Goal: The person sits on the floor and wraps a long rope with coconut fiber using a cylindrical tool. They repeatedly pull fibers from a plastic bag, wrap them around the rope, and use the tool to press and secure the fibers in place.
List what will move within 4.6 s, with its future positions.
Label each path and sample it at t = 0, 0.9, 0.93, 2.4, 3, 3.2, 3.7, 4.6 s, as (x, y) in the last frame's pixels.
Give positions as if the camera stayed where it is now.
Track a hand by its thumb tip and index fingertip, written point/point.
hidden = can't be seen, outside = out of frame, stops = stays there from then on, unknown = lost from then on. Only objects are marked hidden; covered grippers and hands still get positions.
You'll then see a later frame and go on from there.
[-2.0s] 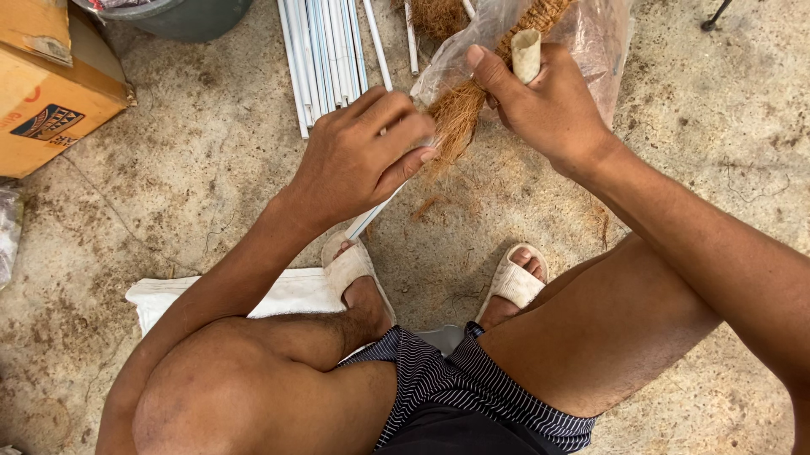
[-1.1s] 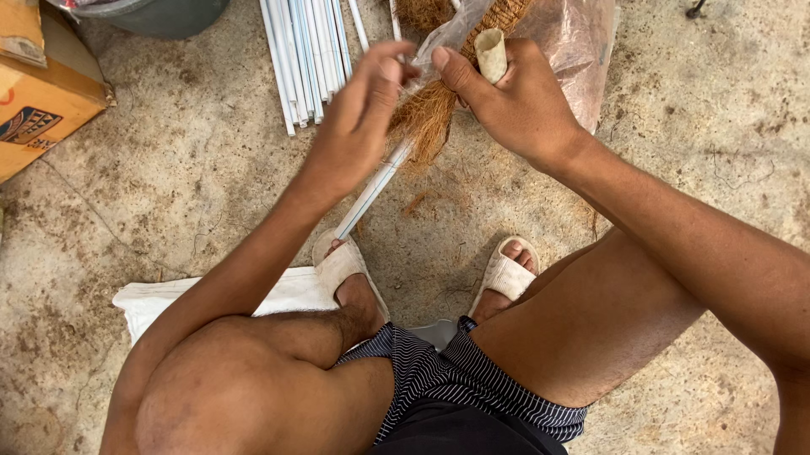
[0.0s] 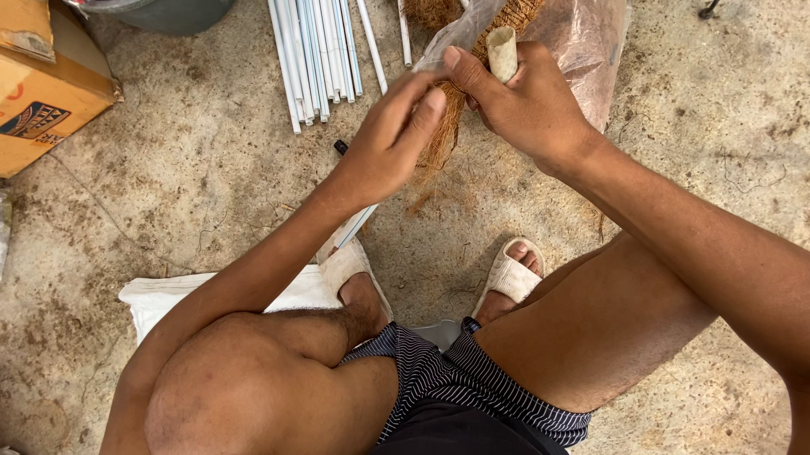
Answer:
white pipe wrapped in coconut fiber: (483, 48) (477, 58) (477, 55) (427, 30) (434, 33) (446, 36) (540, 274) (488, 30)
cream tube spool with black thread: (502, 56) (487, 67) (487, 65) (513, 70) (483, 69) (445, 111) (419, 234) (506, 49)
left hand: (437, 100)/(449, 72) (463, 133)/(452, 101) (465, 138)/(447, 99) (415, 64)/(436, 42) (424, 67)/(424, 24) (422, 81)/(429, 55) (406, 270)/(419, 269) (421, 109)/(444, 149)
right hand: (457, 67)/(472, 104) (449, 83)/(458, 113) (448, 81)/(455, 111) (463, 62)/(483, 108) (445, 71)/(451, 80) (470, 99)/(453, 85) (459, 251)/(427, 236) (454, 58)/(431, 75)

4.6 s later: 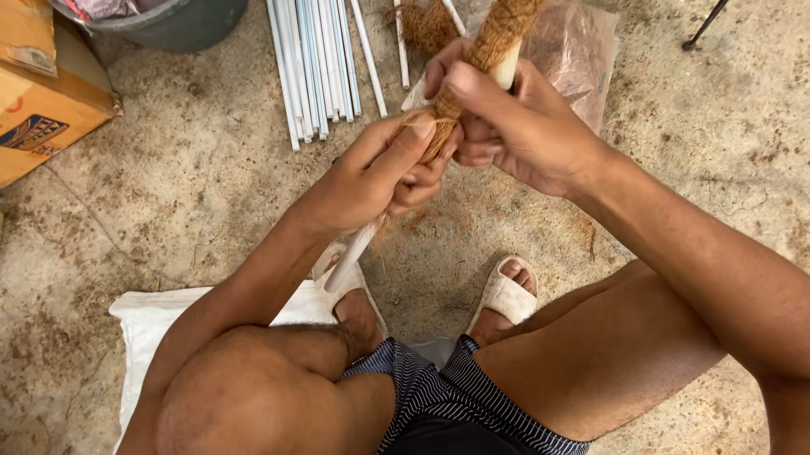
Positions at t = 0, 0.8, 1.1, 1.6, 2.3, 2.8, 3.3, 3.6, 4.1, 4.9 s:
white pipe wrapped in coconut fiber: (487, 51) (475, 53) (496, 31) (493, 36) (501, 39) (509, 33) (502, 31) (519, 27) (510, 28) (504, 23)
cream tube spool with black thread: (505, 70) (490, 73) (525, 35) (524, 43) (534, 45) (542, 42) (532, 42) (548, 38) (541, 36) (531, 34)
left hand: (421, 125)/(441, 163) (410, 112)/(437, 158) (354, 88)/(397, 81) (450, 105)/(440, 102) (456, 159)/(445, 149) (439, 139)/(435, 131) (456, 57)/outside (484, 88)/(475, 49) (430, 56)/(460, 49) (476, 98)/(469, 89)
right hand: (455, 76)/(431, 92) (446, 88)/(452, 122) (465, 48)/(486, 79) (464, 59)/(480, 90) (470, 53)/(484, 86) (478, 44)/(481, 75) (464, 42)/(461, 62) (488, 31)/(481, 59) (481, 37)/(482, 76) (473, 33)/(478, 69)

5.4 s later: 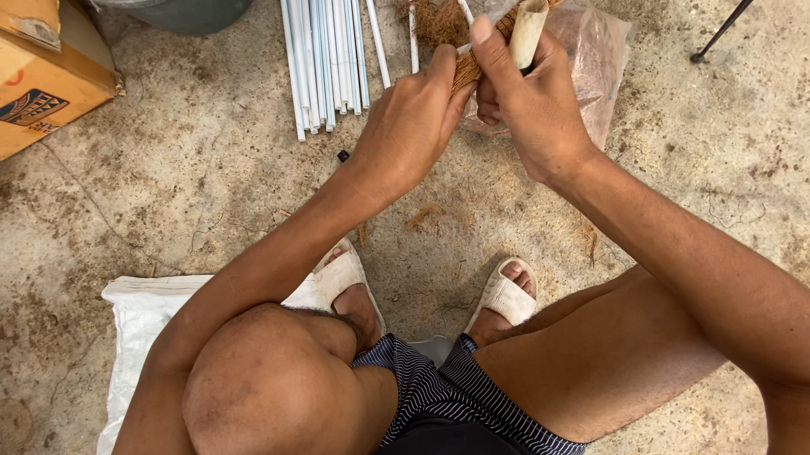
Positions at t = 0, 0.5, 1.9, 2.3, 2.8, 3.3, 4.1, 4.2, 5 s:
white pipe wrapped in coconut fiber: (506, 28) (527, 63) (583, 103) (556, 15) (569, 6) (566, 11) (568, 18) (565, 20) (611, 35)
cream tube spool with black thread: (526, 38) (561, 72) (624, 132) (557, 60) (551, 57) (555, 55) (589, 40) (568, 61) (634, 57)
left hand: (467, 91)/(452, 64) (480, 138)/(468, 91) (486, 178)/(513, 180) (476, 116)/(502, 73) (476, 125)/(476, 88) (478, 138)/(463, 92) (380, 31)/(455, 48) (435, 24)/(499, 102) (406, 155)/(432, 86)
right hand: (481, 32)/(489, 72) (485, 90)/(499, 109) (533, 144)/(547, 103) (504, 65)/(490, 48) (504, 57)/(488, 68) (490, 62)/(490, 71) (503, 52)/(523, 55) (491, 73)/(501, 75) (544, 52)/(568, 50)

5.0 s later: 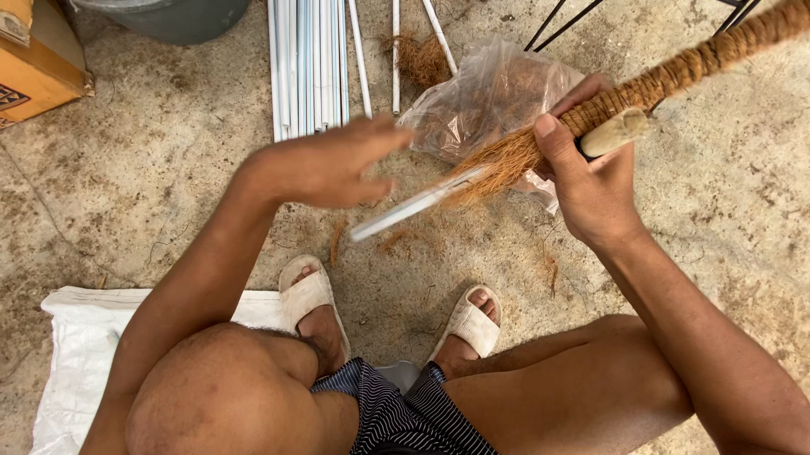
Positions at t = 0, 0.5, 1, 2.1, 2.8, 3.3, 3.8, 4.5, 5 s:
white pipe wrapped in coconut fiber: (592, 114) (577, 97) (561, 101) (646, 143) (608, 134) (557, 94) (562, 123) (476, 284) (599, 340)
cream tube spool with black thread: (610, 134) (597, 115) (579, 120) (626, 170) (607, 152) (595, 152) (497, 241) (525, 305) (523, 279)
left hand: (404, 196)/(430, 135) (505, 154)/(506, 104) (491, 179)/(482, 141) (583, 200)/(562, 145) (541, 179)/(530, 194) (519, 137)/(533, 121) (506, 164)/(501, 188) (479, 312)/(442, 303) (472, 322)/(450, 308)
right hand: (536, 120)/(554, 120) (530, 99)/(537, 109) (514, 111)/(522, 116) (571, 140)/(563, 147) (573, 135)/(550, 161) (626, 146)/(564, 179) (490, 218)/(514, 233) (530, 352)/(490, 293) (530, 332)/(518, 305)

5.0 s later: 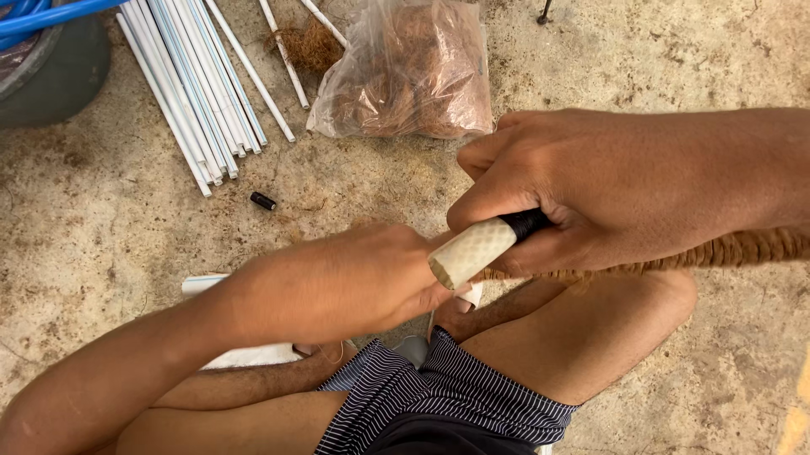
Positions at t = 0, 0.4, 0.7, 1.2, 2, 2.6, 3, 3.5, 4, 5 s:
white pipe wrapped in coconut fiber: (570, 273) (560, 311) (542, 298) (431, 39) (484, 42) (487, 55) (493, 72) (542, 129) (517, 85) (500, 58)
cream tube spool with black thread: (478, 248) (481, 258) (465, 212) (479, 74) (488, 85) (494, 92) (519, 95) (562, 126) (543, 93) (506, 102)
small tuft of coconut fiber: (286, 252) (286, 252) (286, 252) (286, 252) (286, 252) (286, 252) (286, 252) (286, 252) (309, 220) (377, 125)
left hand: (451, 304)/(427, 297) (457, 338)/(422, 315) (444, 321)/(428, 300) (420, 117)/(439, 133) (402, 135)/(426, 123) (452, 143)/(456, 159) (447, 152)/(478, 167) (295, 221)/(290, 223) (286, 248)/(281, 253) (368, 165)/(357, 131)
right hand: (502, 296)/(484, 273) (495, 304)/(478, 294) (460, 257)/(464, 271) (444, 95)/(450, 125) (431, 86)/(443, 128) (444, 96)/(457, 134) (453, 90)/(478, 129) (515, 117)/(542, 144) (487, 93)/(522, 130) (447, 98)/(486, 140)

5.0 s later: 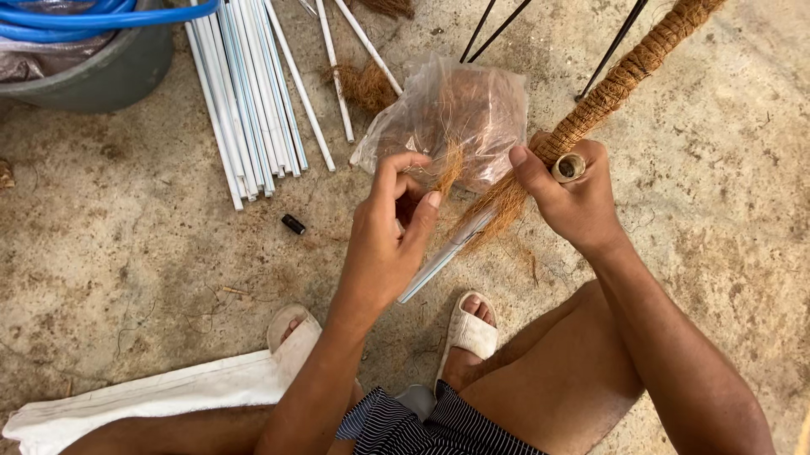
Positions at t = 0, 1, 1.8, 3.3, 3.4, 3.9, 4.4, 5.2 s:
white pipe wrapped in coconut fiber: (570, 130) (566, 135) (558, 144) (583, 139) (592, 140) (604, 132) (608, 135) (585, 132)
cream tube spool with black thread: (568, 168) (561, 174) (553, 179) (583, 173) (590, 171) (599, 159) (603, 162) (596, 151)
small tuft of coconut fiber: (449, 168) (449, 167) (483, 204) hidden hidden hidden hidden hidden
left hand: (434, 202)/(427, 170) (430, 198)/(449, 200) (476, 222)/(482, 188) (536, 212)/(504, 160) (529, 203)/(506, 165) (501, 171)/(512, 141) (540, 209)/(520, 153) (522, 198)/(514, 114)
right hand: (514, 155)/(542, 197) (511, 161)/(536, 203) (506, 165)/(522, 201) (530, 147)/(533, 177) (539, 142)/(537, 175) (548, 134)/(539, 166) (558, 134)/(558, 170) (550, 130)/(560, 149)

